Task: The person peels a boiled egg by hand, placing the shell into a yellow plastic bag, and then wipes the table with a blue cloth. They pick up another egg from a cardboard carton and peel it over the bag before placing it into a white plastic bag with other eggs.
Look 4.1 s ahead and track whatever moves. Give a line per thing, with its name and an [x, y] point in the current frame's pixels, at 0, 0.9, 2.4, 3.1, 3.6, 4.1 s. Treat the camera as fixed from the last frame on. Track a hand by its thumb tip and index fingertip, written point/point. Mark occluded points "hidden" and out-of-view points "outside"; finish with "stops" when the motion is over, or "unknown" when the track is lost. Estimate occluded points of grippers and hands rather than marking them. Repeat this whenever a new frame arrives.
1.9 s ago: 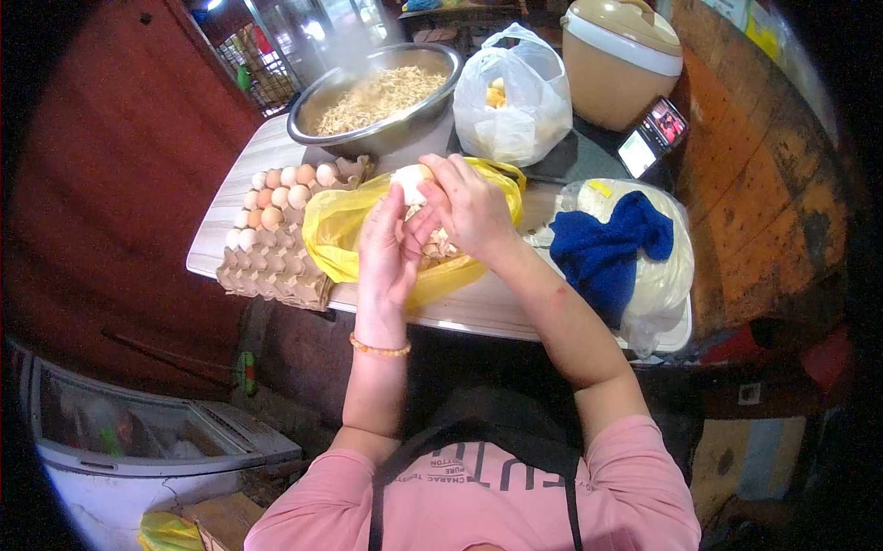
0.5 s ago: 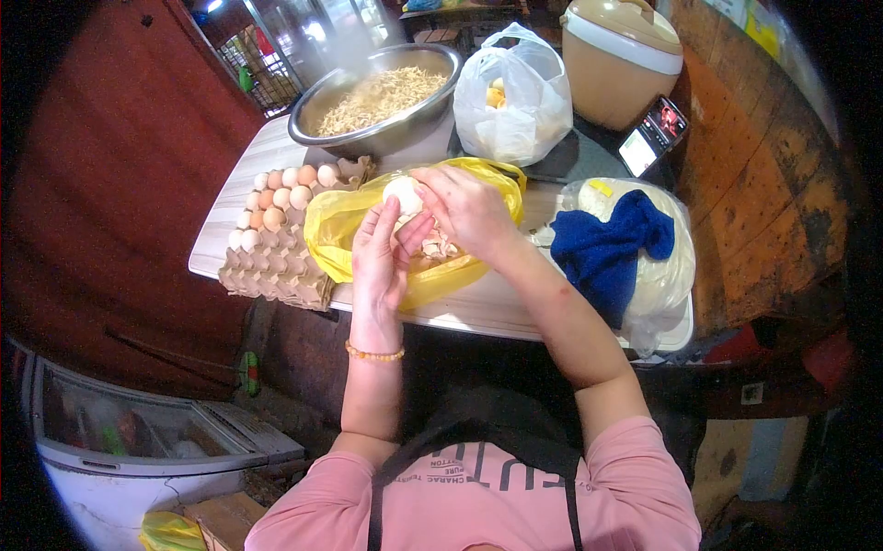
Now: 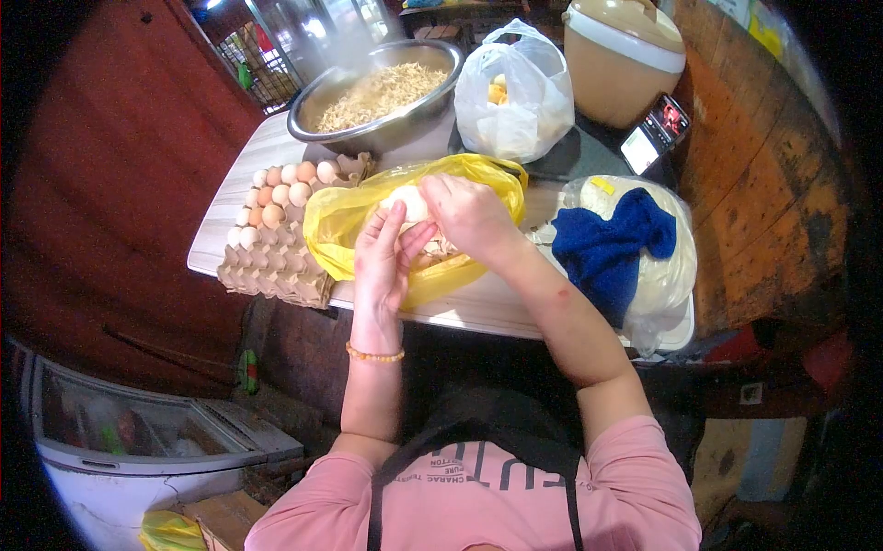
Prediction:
white boiled egg: [408, 204] [408, 200] [413, 196] [413, 162] [416, 173] [421, 176]
left hand: [397, 202]/[407, 199] [392, 197]/[407, 191] [390, 199]/[404, 195] [399, 173]/[394, 157] [394, 184]/[390, 168] [405, 183]/[403, 175]
right hand: [430, 204]/[432, 193] [422, 188]/[427, 182] [440, 167]/[446, 168] [441, 151]/[436, 169] [440, 157]/[439, 160] [441, 164]/[446, 172]

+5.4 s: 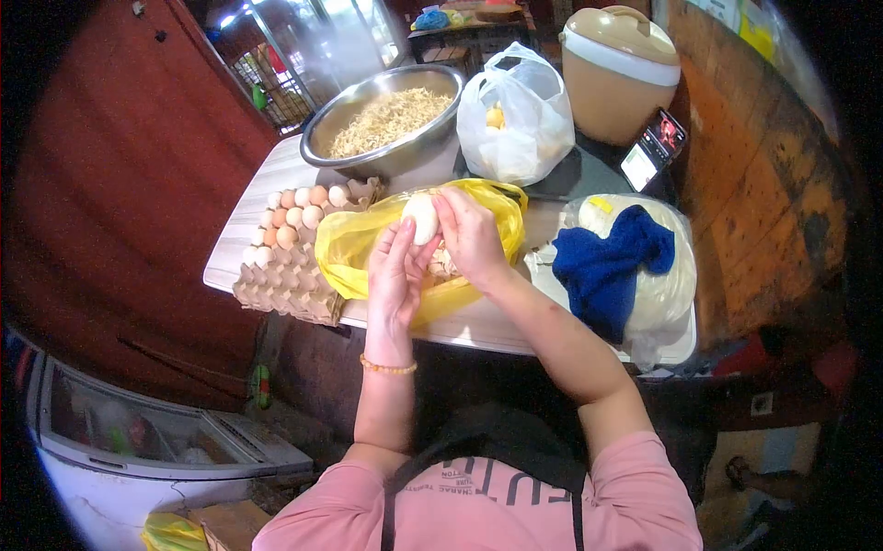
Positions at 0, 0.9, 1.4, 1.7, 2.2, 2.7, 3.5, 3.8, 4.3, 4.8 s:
white boiled egg: [421, 218] [385, 227] [397, 223] [402, 221] [395, 229] [406, 227] [391, 223] [366, 171] hidden hidden
left hand: [406, 217]/[416, 213] [357, 218]/[389, 207] [370, 211]/[397, 209] [375, 209]/[399, 207] [377, 209]/[402, 212] [384, 208]/[407, 211] [370, 210]/[389, 212] [348, 166]/[357, 157] [505, 75]/[490, 66] [430, 87]/[417, 66]
right hand: [437, 198]/[437, 191] [420, 213]/[414, 188] [423, 215]/[420, 199] [428, 210]/[426, 197] [431, 205]/[433, 202] [426, 207]/[432, 203] [427, 214]/[436, 206] [431, 220]/[441, 213] [448, 227]/[450, 221] [445, 219]/[451, 211]

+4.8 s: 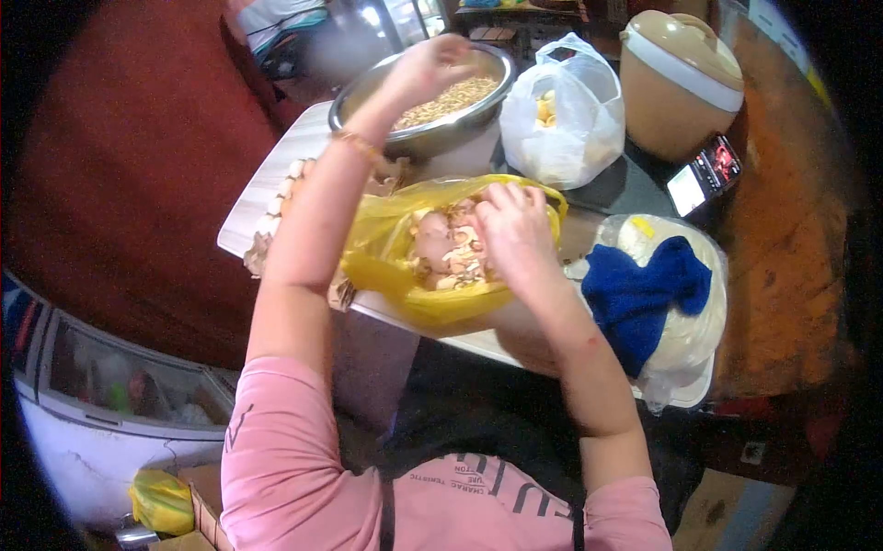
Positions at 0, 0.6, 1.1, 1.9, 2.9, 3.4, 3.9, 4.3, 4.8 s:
cream boiled egg: hidden [320, 197] [331, 194] [466, 262] [435, 235] [446, 217] [451, 220] stops
left hand: [476, 68]/[463, 43] [330, 186]/[321, 170] [340, 184]/[326, 172] [469, 276]/[467, 238] [425, 227]/[437, 222] [425, 223]/[431, 213] [426, 222]/[446, 215] stops
right hand: [475, 219]/[484, 211] [488, 222]/[480, 203] [481, 207]/[484, 196] [468, 217]/[460, 190] [444, 227]/[431, 208] [440, 220]/[449, 207] [474, 196]/[468, 192] [463, 202]/[456, 207] [469, 197]/[466, 199]

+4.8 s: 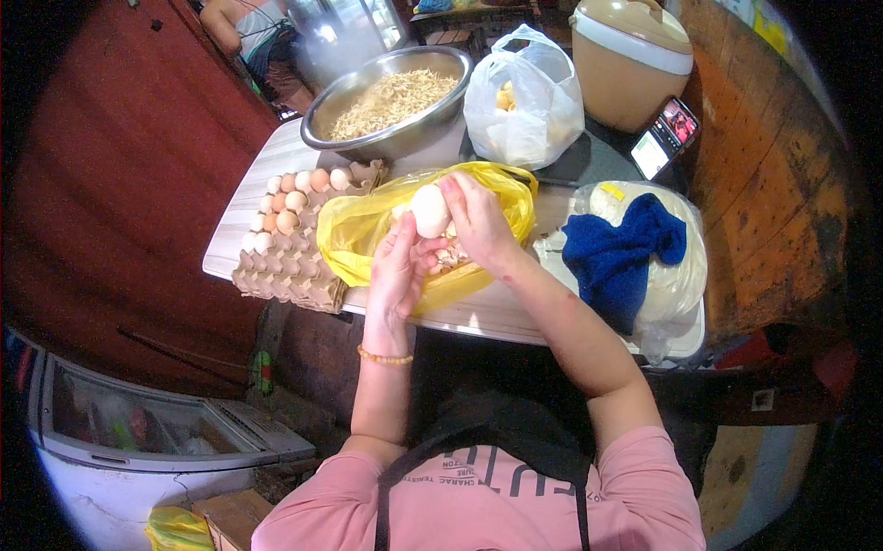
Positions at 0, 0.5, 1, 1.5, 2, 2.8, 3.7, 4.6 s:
left hand: [409, 212]/[427, 207] [401, 214]/[418, 205] [434, 218]/[426, 204] [421, 219]/[419, 203] [416, 215]/[425, 201] [392, 189]/[401, 175] [389, 194]/[418, 181] [415, 202]/[425, 193]
right hand: [444, 180]/[441, 185] [452, 179]/[456, 184] [443, 186]/[440, 195] [437, 186]/[436, 193] [447, 183]/[443, 186] [421, 208]/[422, 189] [422, 204]/[425, 180] [447, 179]/[439, 179]

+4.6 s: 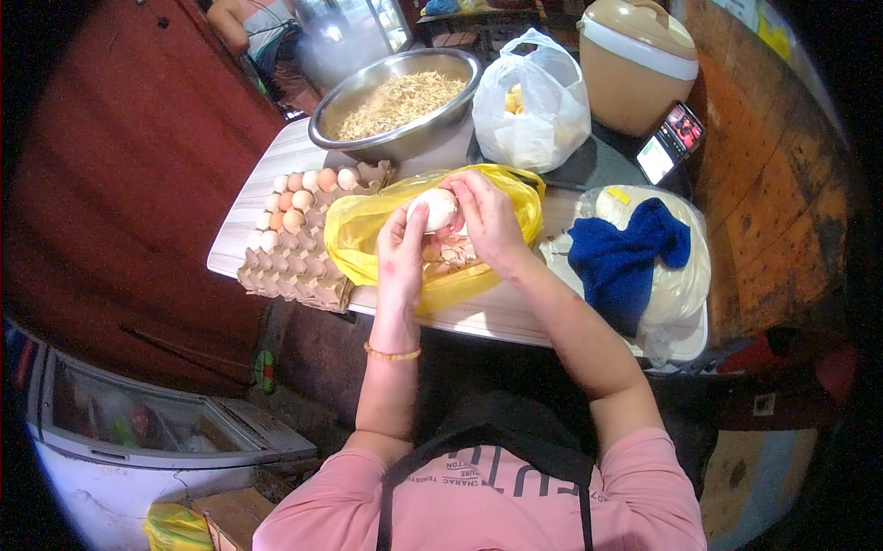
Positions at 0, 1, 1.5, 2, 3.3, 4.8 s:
left hand: [424, 202]/[434, 194] [420, 209]/[427, 194] [419, 202]/[419, 192] [435, 211]/[420, 184] [439, 212]/[426, 194] [429, 218]/[405, 181]
right hand: [456, 181]/[448, 180] [454, 178]/[441, 187] [442, 188]/[442, 182] [457, 181]/[451, 176] [445, 189]/[443, 190] [436, 200]/[435, 180]

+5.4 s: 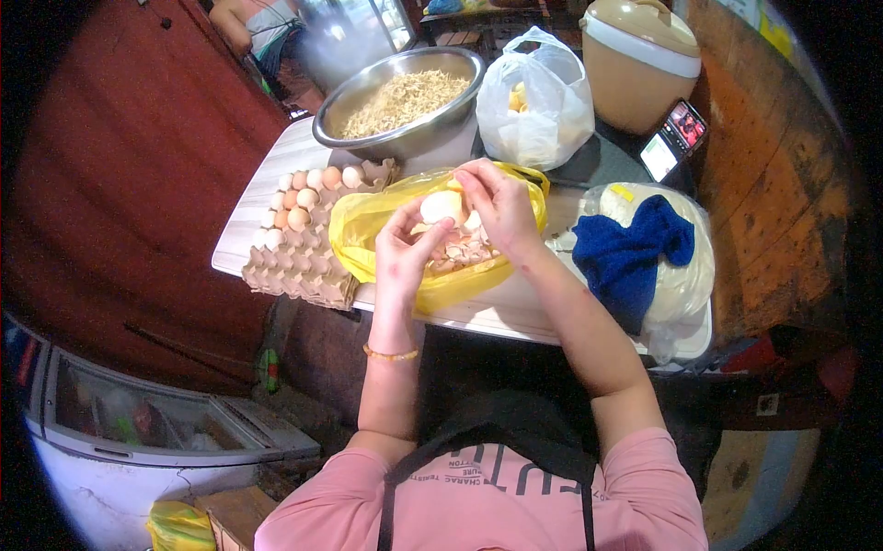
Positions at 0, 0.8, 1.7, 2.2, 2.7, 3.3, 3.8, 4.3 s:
cream boiled egg: [443, 208] [385, 105] hidden hidden hidden hidden hidden hidden
light brown boiled egg: [298, 218] [298, 218] [298, 218] [298, 218] [297, 211] [521, 310] [447, 206] [446, 212]
left hand: [446, 219]/[435, 197] [363, 99]/[378, 95] [484, 50]/[480, 51] [294, 177]/[281, 185] [304, 207]/[287, 199] [518, 323]/[525, 290] [424, 204]/[436, 198] [416, 200]/[434, 208]
right hand: [459, 177]/[460, 172] [446, 208]/[454, 192] [450, 209]/[461, 202] [465, 197]/[473, 198] [481, 198]/[473, 187] [498, 166]/[491, 154] [435, 228]/[427, 177] [433, 216]/[426, 184]

